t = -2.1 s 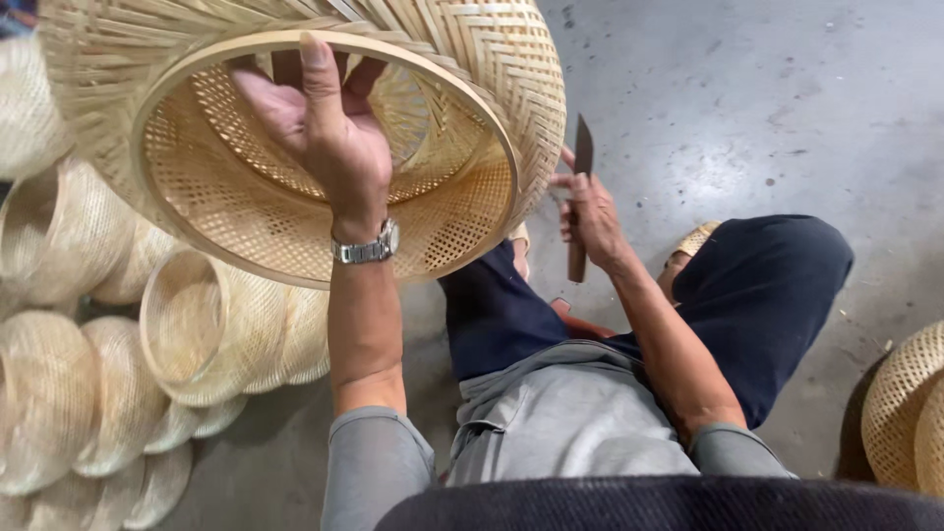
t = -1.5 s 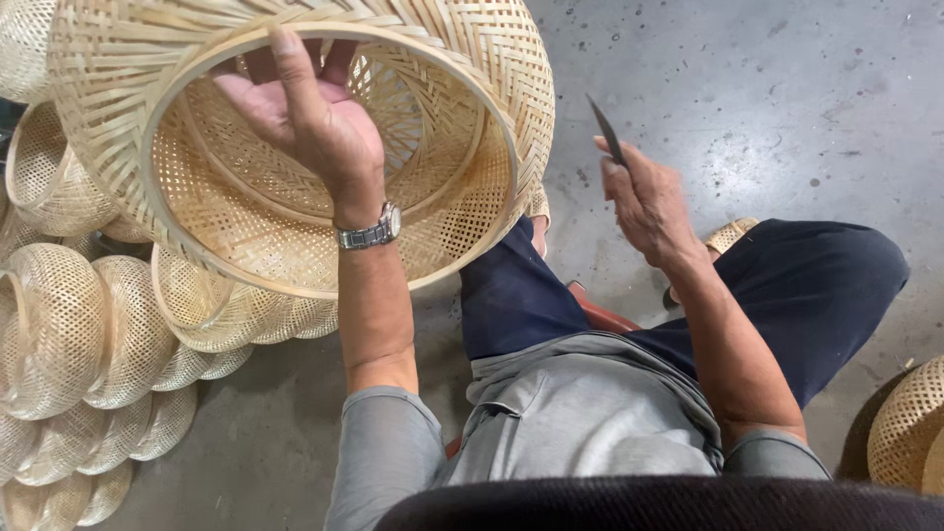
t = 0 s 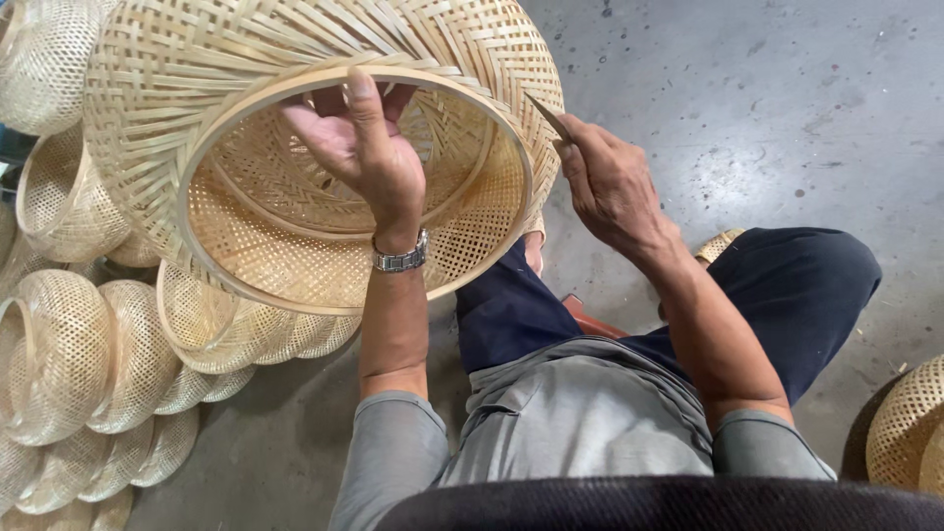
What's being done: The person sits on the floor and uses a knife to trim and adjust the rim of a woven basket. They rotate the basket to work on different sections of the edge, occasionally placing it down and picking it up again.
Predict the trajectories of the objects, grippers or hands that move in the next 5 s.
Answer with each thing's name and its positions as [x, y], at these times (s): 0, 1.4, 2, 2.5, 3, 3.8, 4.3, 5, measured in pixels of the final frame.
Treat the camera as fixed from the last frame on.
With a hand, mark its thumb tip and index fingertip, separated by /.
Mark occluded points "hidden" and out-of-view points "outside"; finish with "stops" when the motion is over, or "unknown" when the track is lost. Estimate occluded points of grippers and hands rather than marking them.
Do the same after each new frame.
large woven bamboo basket: [322, 133] [663, 137] [702, 210] [660, 221] [661, 225] [663, 225] [665, 222] [657, 223]
knife with wooden handle: [578, 145] [870, 250] [819, 316] [846, 346] [844, 340] [812, 262] [808, 260] [845, 305]
left hand: [358, 85]/[291, 60] [804, 116]/[789, 84] [720, 202]/[716, 180] [716, 223]/[705, 199] [719, 225]/[709, 206] [722, 225]/[708, 206] [725, 224]/[707, 205] [720, 224]/[716, 218]
right hand: [563, 145]/[552, 113] [835, 221]/[891, 186] [795, 281]/[820, 254] [784, 276]/[802, 300] [778, 264]/[801, 289] [787, 243]/[796, 279] [777, 246]/[807, 283] [835, 260]/[816, 292]

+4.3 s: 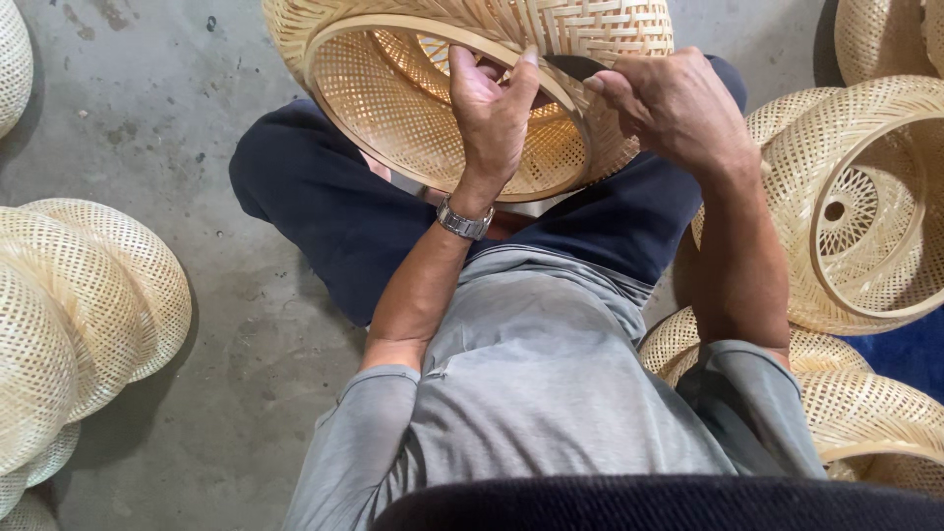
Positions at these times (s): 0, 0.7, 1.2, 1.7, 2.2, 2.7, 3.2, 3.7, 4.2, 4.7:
large woven bamboo basket: [469, 71] [460, 74] [450, 73] [486, 75] [498, 75] stops
knife with wooden handle: [619, 81] [657, 122] [681, 101] [650, 201] [652, 216] [687, 98] [707, 81] [706, 80] [703, 83] [674, 112]
left hand: [532, 57]/[508, 35] [527, 58]/[520, 50] [537, 41]/[529, 20] [600, 71]/[597, 7] [606, 94]/[612, 43] [607, 87]/[615, 39] [606, 90]/[613, 29] [614, 96]/[608, 24] [613, 97]/[609, 31] [603, 93]/[605, 39]
right hand: [590, 72]/[620, 107] [644, 75]/[630, 115] [654, 62]/[666, 38] [638, 154]/[643, 132] [643, 176]/[655, 148] [627, 137]/[640, 71] [615, 114]/[610, 79] [605, 111]/[607, 74] [607, 109]/[611, 68] [609, 108]/[632, 61]

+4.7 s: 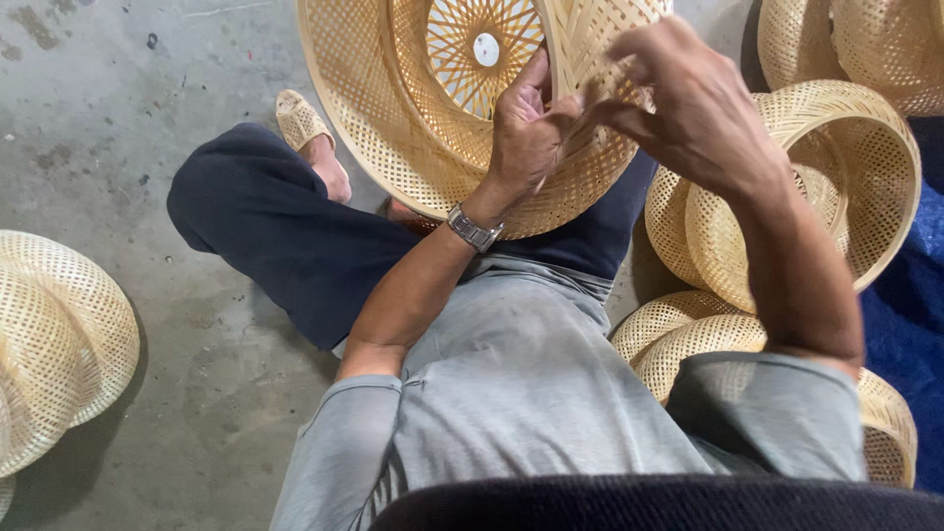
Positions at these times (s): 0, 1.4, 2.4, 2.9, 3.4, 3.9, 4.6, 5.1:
knife with wooden handle: [664, 103] [743, 122] [735, 127] [703, 124] [668, 116] [666, 116] [721, 140] hidden
left hand: [586, 93]/[584, 42] [580, 91]/[577, 32] [588, 87]/[583, 43] [584, 89]/[579, 40] [587, 89]/[576, 32] [590, 89]/[576, 31] [578, 85]/[578, 34] [572, 81]/[578, 37]
right hand: [602, 102]/[620, 57] [631, 115]/[620, 78] [620, 124]/[611, 81] [625, 144]/[610, 63] [619, 111]/[584, 71] [605, 103]/[586, 74] [668, 126]/[616, 83] [661, 126]/[668, 72]

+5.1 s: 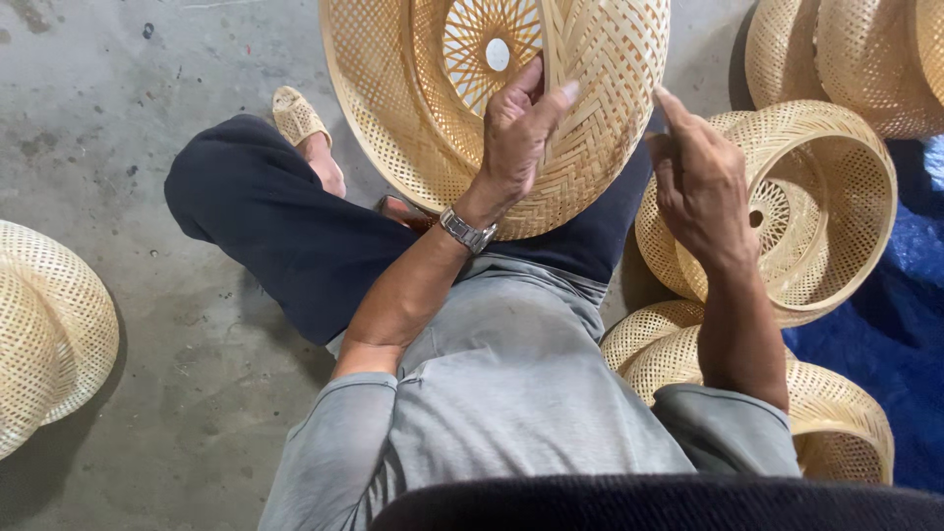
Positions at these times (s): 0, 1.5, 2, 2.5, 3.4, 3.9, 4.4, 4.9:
large woven bamboo basket: [494, 86] [494, 82] [491, 79] [499, 57] [413, 54] [420, 60] [410, 47] [413, 34]
knife with wooden handle: hidden [694, 140] [663, 59] [636, 87] [592, 133] [536, 117] [533, 120] [588, 63]
left hand: [568, 92]/[575, 52] [562, 91]/[566, 59] [565, 98]/[568, 69] [531, 31]/outside outside outside [386, 2]/outside [440, 64]/[443, 61]
right hand: [650, 138]/[658, 88] [635, 121]/[650, 71] [603, 64]/[663, 2] [590, 71]/[650, 1] [549, 126]/[559, 99] [495, 93]/[516, 75] [502, 97]/[520, 79] [539, 16]/outside

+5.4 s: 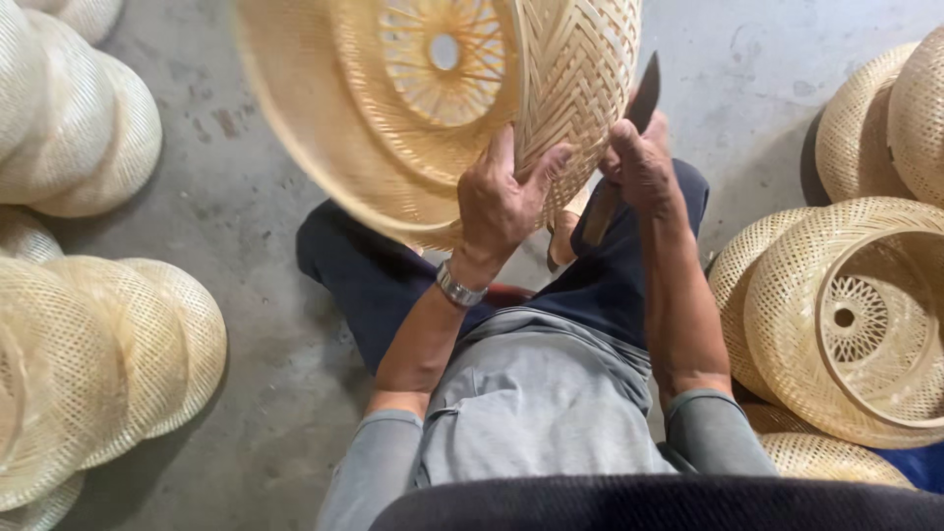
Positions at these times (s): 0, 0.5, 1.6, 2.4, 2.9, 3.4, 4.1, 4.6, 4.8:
large woven bamboo basket: [440, 89] [319, 90] [341, 86] [372, 92] [374, 95] [377, 92] [365, 93] [359, 94] [357, 96]
knife with wooden handle: [622, 150] [558, 166] [572, 185] [646, 119] [634, 132] [646, 140] [697, 155] stops
left hand: [566, 151]/[527, 136] [529, 182]/[486, 165] outside [509, 32]/[514, 14] [514, 36]/[518, 21] [510, 38]/[515, 18] [509, 46]/[523, 34] [517, 50]/[529, 32] [517, 49]/[530, 33]
right hand: [618, 127]/[599, 102] [559, 139]/[528, 128] [573, 132]/[541, 112] [600, 90]/[608, 86] [583, 95]/[584, 100] [587, 104]/[588, 107] [618, 115]/[612, 90] [619, 127]/[611, 91] [620, 127]/[612, 91]

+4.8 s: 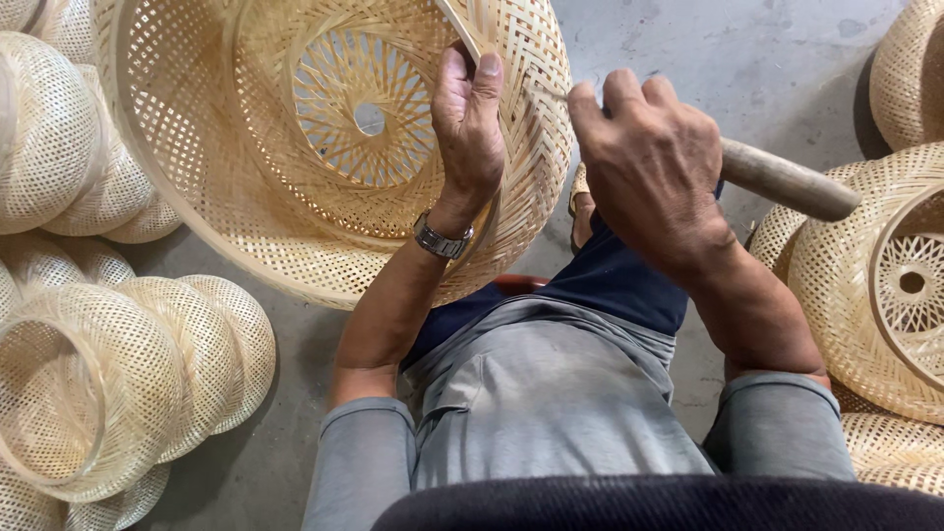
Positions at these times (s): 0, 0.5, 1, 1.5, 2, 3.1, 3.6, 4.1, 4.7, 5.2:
large woven bamboo basket: [336, 130] [338, 131] [342, 134] [344, 134] [347, 137] [349, 139] [351, 137] [366, 127] [371, 132] [289, 132]
knife with wooden handle: [693, 150] [686, 129] [684, 112] [671, 120] [688, 109] [670, 130] [683, 139] [615, 131] [626, 137] [585, 188]
left hand: [486, 59]/[502, 39] [464, 57]/[483, 38] [451, 61]/[472, 40] [446, 67]/[469, 49] [453, 69]/[474, 47] [463, 72]/[484, 51] [472, 68]/[495, 47] [534, 104]/[520, 58] outside outside
right hand: [605, 124]/[591, 88] [597, 105]/[600, 90] [583, 98]/[581, 87] [583, 105]/[585, 95] [557, 135]/[574, 57] [566, 131]/[544, 81] [570, 148]/[543, 112] [567, 108]/[572, 50] [584, 115]/[580, 58] [543, 147]/[550, 99]

